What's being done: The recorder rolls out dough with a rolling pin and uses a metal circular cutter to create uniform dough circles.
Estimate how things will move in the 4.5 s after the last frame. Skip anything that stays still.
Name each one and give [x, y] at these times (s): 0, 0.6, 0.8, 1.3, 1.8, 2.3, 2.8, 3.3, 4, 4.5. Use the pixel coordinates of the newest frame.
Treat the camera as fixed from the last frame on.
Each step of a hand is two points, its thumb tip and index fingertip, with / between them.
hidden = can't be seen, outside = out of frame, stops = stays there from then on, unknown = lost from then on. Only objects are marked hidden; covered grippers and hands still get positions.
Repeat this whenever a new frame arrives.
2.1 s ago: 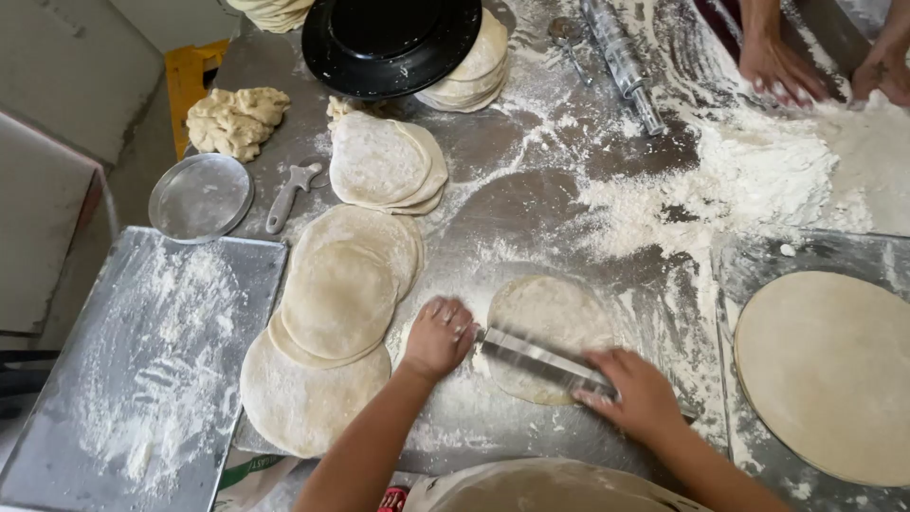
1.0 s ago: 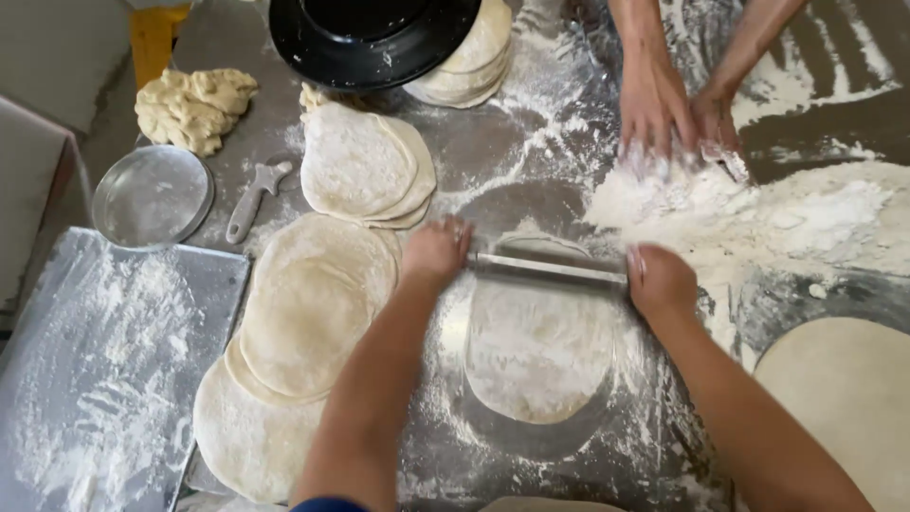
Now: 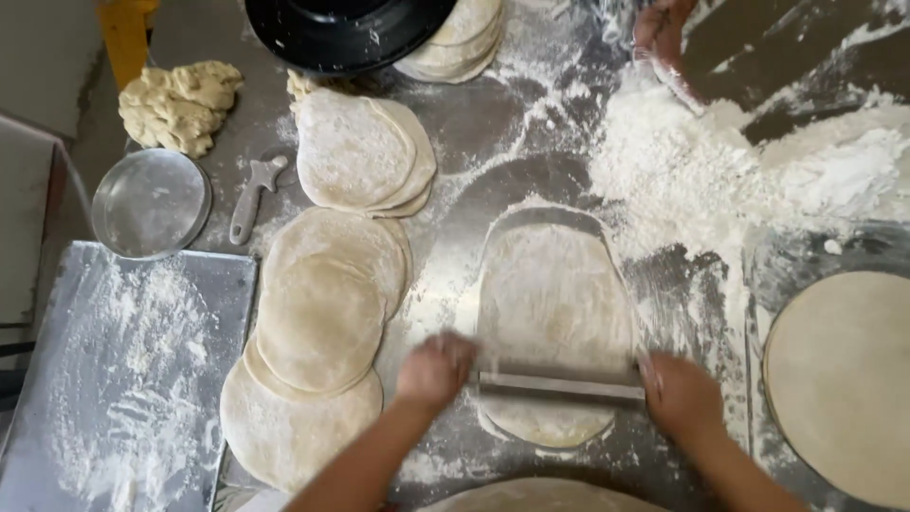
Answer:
steel rolling pin: [560, 388] [565, 424] [569, 479] [650, 442] [656, 433] [725, 419] [780, 428] [780, 428] [780, 428] [788, 421]
large rolled dough sheet: [555, 333] [556, 352] [559, 362] [542, 392] [526, 379] [529, 403] [594, 425] [531, 365] [573, 388] [565, 404]
left hand: [473, 354]/[467, 344] [469, 398]/[468, 393] [476, 446]/[472, 439] [525, 294]/[523, 274] [518, 283]/[511, 255] [571, 314]/[570, 281] [506, 418]/[508, 429] [508, 370]/[501, 320] [534, 341]/[521, 297] [594, 464]/[607, 414]
right hand: [643, 361]/[645, 363] [653, 405]/[658, 404] [659, 468]/[663, 469] outside/[734, 502] [771, 467]/[805, 449] [705, 475]/[737, 418] [685, 429]/[694, 415] [572, 394]/[573, 348] [664, 320]/[638, 297] [762, 491]/[838, 454]

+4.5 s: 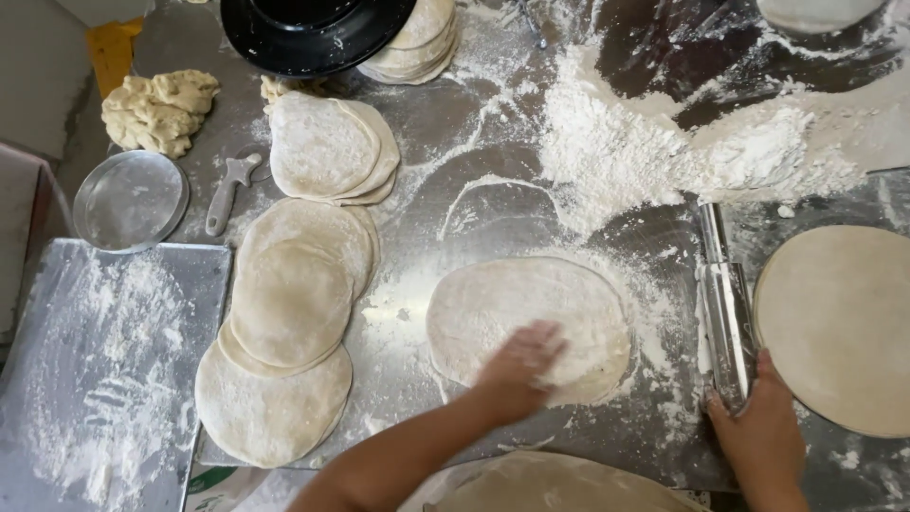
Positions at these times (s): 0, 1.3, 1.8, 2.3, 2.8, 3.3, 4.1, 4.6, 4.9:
steel rolling pin: [729, 334] [491, 288] [555, 393] [536, 307] [637, 268] [570, 302] [577, 184] [507, 249] [501, 209]
large rolled dough sheet: [528, 329] [516, 304] [520, 300] [519, 302] [522, 300] [518, 300] [536, 291] [524, 287] [524, 279]
left hand: [556, 379]/[567, 336] [406, 302]/[393, 308] [462, 384]/[456, 374] [454, 269]/[444, 253] [602, 182]/[581, 189] [541, 209]/[527, 209] [505, 135]/[492, 134] [423, 228]/[410, 240] [419, 192]/[407, 199]
right hand: [709, 394]/[770, 351] [556, 241]/[570, 260] [627, 351]/[635, 368] [625, 322]/[628, 328] [713, 312]/[714, 338] [656, 347]/[643, 381] [655, 180]/[662, 195] [583, 229]/[583, 237] [575, 190]/[584, 194]

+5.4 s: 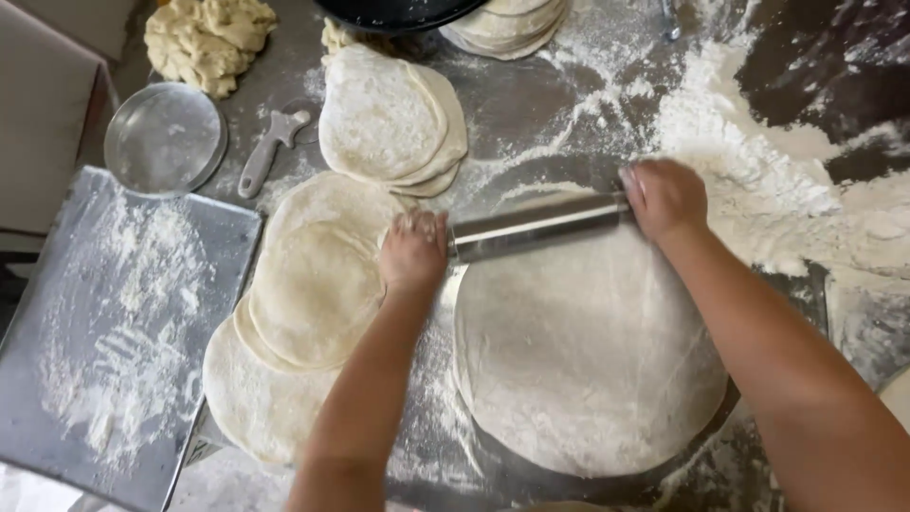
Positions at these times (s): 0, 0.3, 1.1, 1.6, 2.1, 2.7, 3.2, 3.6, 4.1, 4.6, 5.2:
steel rolling pin: [537, 228] [567, 419] [815, 415] [819, 418] [803, 407] stops
large rolled dough sheet: [589, 334] [588, 333] [578, 351] stops
small stack of yellowish dough discs: [314, 296] [314, 296] [314, 296] [314, 296] [314, 296] [305, 318] [277, 313] [289, 163] [283, 169] [283, 169] hidden
flour-dusted dough disc: [272, 393] [272, 393] [272, 393] [272, 393] [272, 393] [272, 393] [272, 393] [272, 393] [256, 393] [240, 420] [319, 182]
left hand: [443, 222]/[431, 223] [466, 393]/[459, 378] [658, 420]/[669, 418] [674, 423]/[672, 413] [389, 314]/[384, 312] [266, 292]/[236, 270] [227, 333]/[243, 305] [194, 133]/[160, 85] [235, 336]/[216, 295] [158, 436]/[191, 386] [331, 209]/[311, 151]
right hand: [624, 179]/[640, 195] [671, 407]/[674, 405] outside [814, 505]/[880, 507] [703, 433]/[738, 398] [367, 348]/[358, 289] [308, 297]/[295, 252] [342, 152]/[372, 118] [279, 382]/[304, 343] [284, 418]/[328, 365] [454, 278]/[482, 229]

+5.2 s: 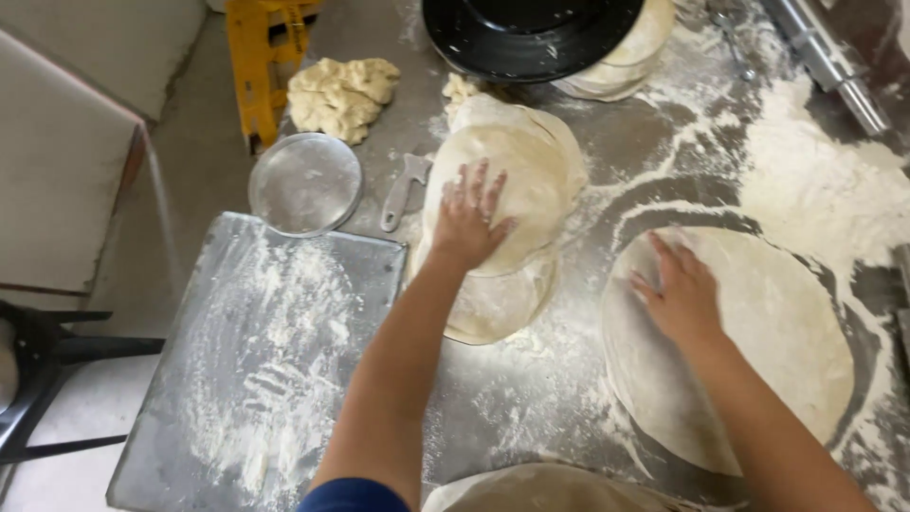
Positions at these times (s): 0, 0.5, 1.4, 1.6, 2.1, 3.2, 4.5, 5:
large rolled dough sheet: [728, 348] [728, 348] [730, 331] [724, 339] [859, 285] [803, 375] stops
left hand: [515, 221]/[502, 170] [686, 384]/[694, 327] [705, 388]/[751, 357] [677, 255]/[660, 215] [740, 320]/[746, 328] [624, 337]/[600, 302] [718, 363]/[721, 314] [715, 357]/[718, 310]
right hand: [630, 278]/[656, 233] [709, 350]/[714, 299] [786, 282]/[818, 243] [777, 276]/[797, 255] outside [860, 323]/[895, 289] outside outside

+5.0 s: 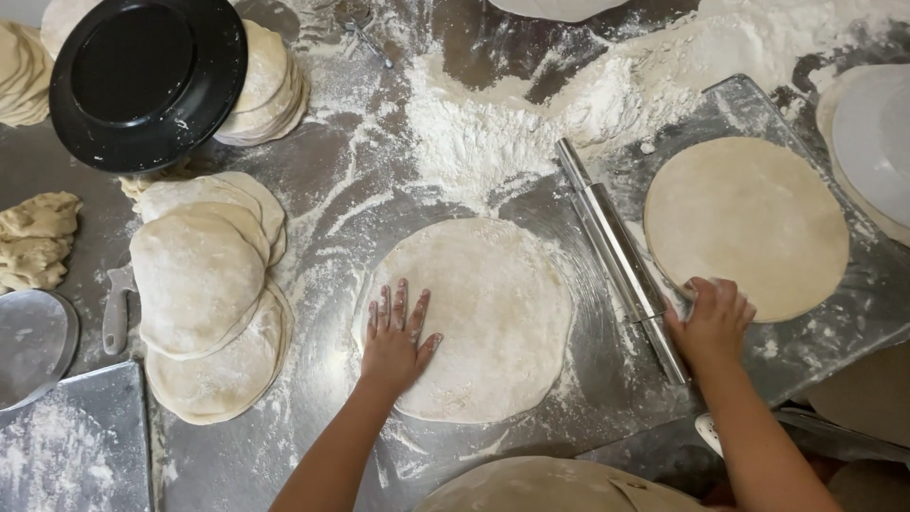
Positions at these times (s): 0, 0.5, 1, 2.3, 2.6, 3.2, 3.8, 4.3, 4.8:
steel rolling pin: [620, 256] [625, 257] [504, 380] [480, 350] [431, 240] [423, 244] [505, 392] [527, 326] [570, 267]
large rolled dough sheet: [465, 320] [465, 320] [465, 320] [451, 316] [468, 316] [461, 309] [462, 295] [452, 308] [451, 319]
left hand: [438, 332]/[426, 289] [535, 314]/[517, 264] [398, 422]/[375, 383] [407, 415]/[400, 406] [342, 260]/[335, 272] [338, 273]/[326, 286] [432, 341]/[441, 332] [466, 258]/[459, 253] [514, 199]/[506, 200]
right hand: [669, 312]/[693, 286] [614, 314]/[644, 270] [531, 380]/[509, 343] [496, 272]/[497, 275] [468, 180]/[481, 185] [464, 188]/[480, 194] [577, 357]/[586, 365] [609, 339]/[621, 365] [648, 274]/[655, 294]

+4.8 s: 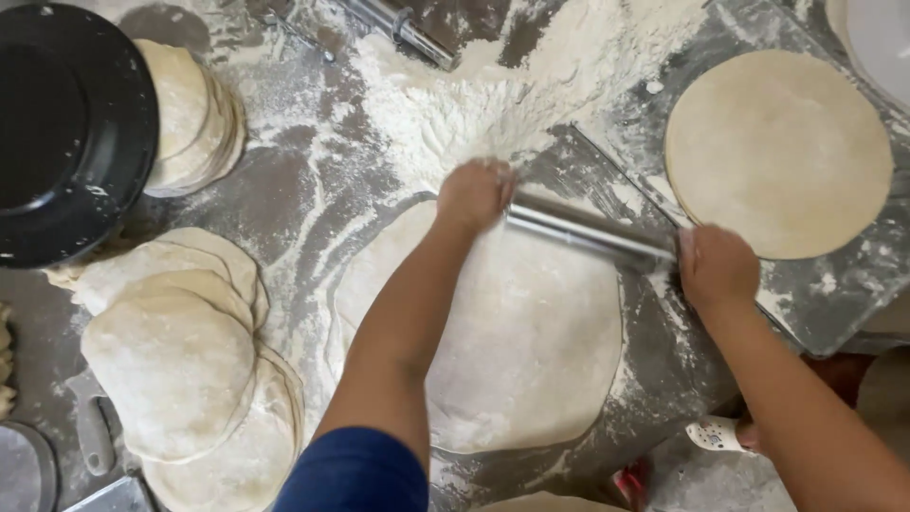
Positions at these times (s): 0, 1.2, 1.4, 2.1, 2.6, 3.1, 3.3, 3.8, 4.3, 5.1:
steel rolling pin: [590, 233] [465, 273] [396, 178] [382, 242] [370, 312] [523, 419] [469, 258] [615, 396] [703, 233] hidden
large rolled dough sheet: [478, 321] [483, 292] [486, 282] [478, 291] [490, 292] [468, 293] [487, 309] [496, 309] stops
left hand: [520, 175]/[508, 176] [379, 303]/[376, 313] [305, 192]/[297, 198] [305, 291]/[304, 300] [308, 395]/[296, 396] [433, 473]/[430, 470] [378, 299]/[379, 319] [441, 371]/[432, 365] [612, 365]/[620, 312] [139, 426]/[130, 434]
right hand: [686, 230]/[693, 248] [516, 200]/[519, 214] [454, 121]/[463, 123] [406, 166]/[431, 168] [375, 227]/[402, 223] [563, 328]/[579, 329] [515, 186]/[538, 192] [683, 345]/[667, 346] [721, 315]/[771, 277] [257, 400]/[274, 353]

